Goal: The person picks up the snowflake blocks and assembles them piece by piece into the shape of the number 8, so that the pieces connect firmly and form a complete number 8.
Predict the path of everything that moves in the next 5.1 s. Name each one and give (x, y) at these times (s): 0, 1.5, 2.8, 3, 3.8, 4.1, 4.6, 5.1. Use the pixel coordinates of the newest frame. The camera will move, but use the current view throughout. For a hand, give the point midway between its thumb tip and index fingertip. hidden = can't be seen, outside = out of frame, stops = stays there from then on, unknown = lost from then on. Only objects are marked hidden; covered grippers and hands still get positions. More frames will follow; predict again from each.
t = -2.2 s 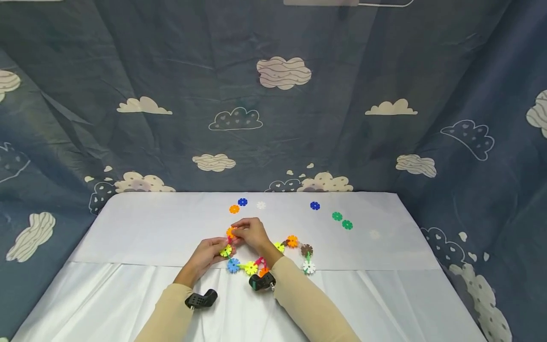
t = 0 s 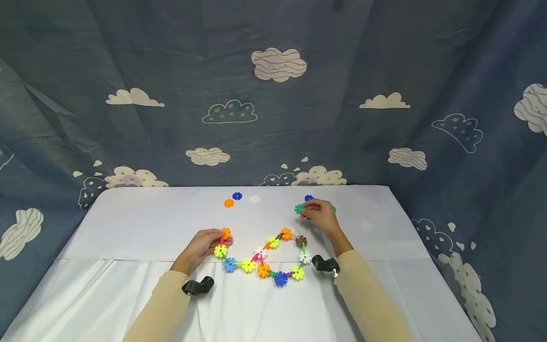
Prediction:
green snowflake block: (299, 209) (232, 227) (230, 229) stops
white snowflake block: (368, 226) (368, 226) hidden hidden (341, 221) (295, 214) (241, 222) (235, 226)
right hand: (308, 208) (242, 226) (319, 205) (360, 210) (349, 216) (304, 211) (250, 218) (243, 221)

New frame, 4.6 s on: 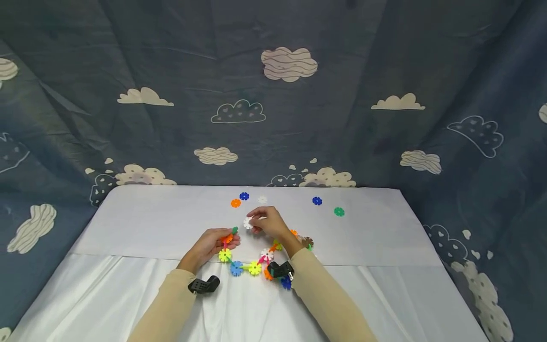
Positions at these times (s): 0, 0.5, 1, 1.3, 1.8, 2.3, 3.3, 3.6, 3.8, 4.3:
green snowflake block: (235, 230) (235, 230) (234, 230) (233, 233) (229, 237) stops
white snowflake block: (248, 223) (241, 226) (239, 225) (237, 228) (234, 233) stops
green snowflake block: (339, 211) (339, 211) (339, 211) (339, 211) (339, 211) (330, 211) (311, 211) (271, 223) (253, 229) (244, 232)
right hand: (257, 219) (250, 221) (248, 221) (247, 223) (245, 223) (333, 202) (319, 211) (280, 223) (263, 229) (254, 232)

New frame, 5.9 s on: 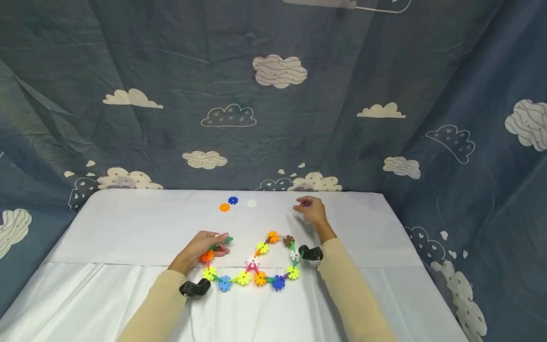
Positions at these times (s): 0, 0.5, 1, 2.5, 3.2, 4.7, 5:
white snowflake block: hidden hidden hidden (215, 237) (214, 238) (213, 249) (214, 249)
dark blue snowflake block: (305, 203) (305, 206) (300, 208) (234, 240) (231, 241) stops
white snowflake block: (251, 203) (251, 203) (251, 203) (251, 203) (251, 203) (247, 214) (244, 228)
right hand: (302, 203) (311, 206) (307, 209) (240, 238) (237, 236) (258, 212) (252, 228)

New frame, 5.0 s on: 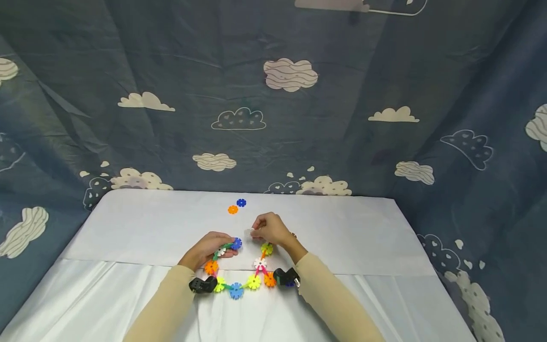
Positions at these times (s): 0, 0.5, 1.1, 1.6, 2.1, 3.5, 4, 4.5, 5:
white snowflake block: (252, 231) (246, 243) (242, 242) (243, 244) (241, 244) stops
dark blue snowflake block: (241, 202) (241, 202) (241, 202) (241, 202) (241, 202) (251, 226) (252, 244) (248, 244) (247, 242)
right hand: (260, 231) (256, 244) (252, 242) (252, 234) (251, 205) (259, 223) (261, 239) (258, 239) (257, 236)

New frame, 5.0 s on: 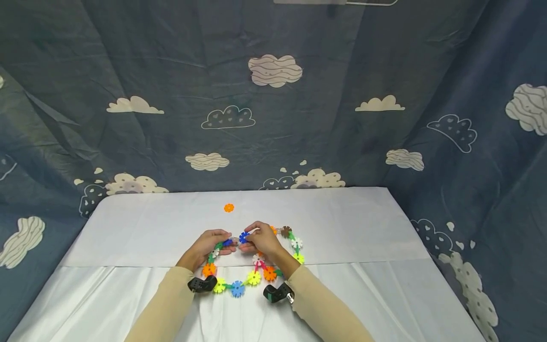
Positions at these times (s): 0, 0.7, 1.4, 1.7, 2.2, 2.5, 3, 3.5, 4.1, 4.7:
green snowflake block: (210, 260) (210, 260) (208, 264) (207, 266) stops
white snowflake block: (215, 253) (214, 252) (208, 259) (208, 258) (207, 262) (206, 262) (207, 263) stops
dark blue snowflake block: (244, 237) (240, 237) (237, 241) (236, 243) (234, 242) stops
orange snowflake block: (229, 207) (229, 207) (229, 207) (229, 208) (237, 216) (246, 225) (246, 239) stops
right hand: (254, 232) (249, 233) (246, 208) (234, 208) (246, 214) (258, 225) (257, 242) (253, 242) (252, 242) (257, 240)

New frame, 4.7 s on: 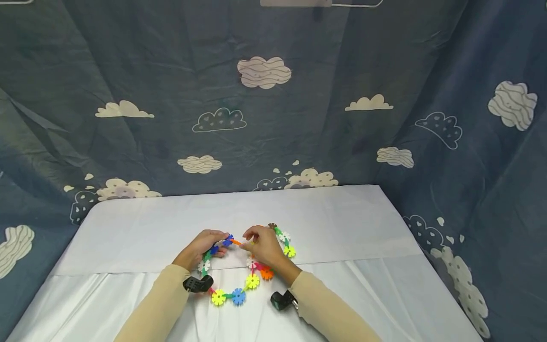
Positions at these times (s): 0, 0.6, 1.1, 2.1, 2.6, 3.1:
multicolored snowflake block chain: (252, 264) (252, 261) (252, 260) (250, 258) (246, 244) (246, 245)
white snowflake block: (206, 265) (207, 268) (210, 270) (210, 274) (228, 284) (228, 282)
green snowflake block: (209, 256) (209, 259) (213, 261) (214, 265) (226, 275) (227, 273)
dark blue snowflake block: (214, 250) (216, 254) (220, 256) (222, 261) stops
white snowflake block: (220, 244) (223, 250) (228, 252) stops
dark blue snowflake block: (227, 241) (231, 248) (236, 250) (238, 254) (234, 250) (234, 249)
orange snowflake block: (238, 243) (239, 252) (244, 254) (245, 256) (242, 244) (242, 244)
left hand: (238, 236) (241, 242) (246, 245) (248, 249) (241, 249) (239, 248)
right hand: (251, 241) (260, 264) (259, 260) (259, 262) (254, 243) (253, 243)

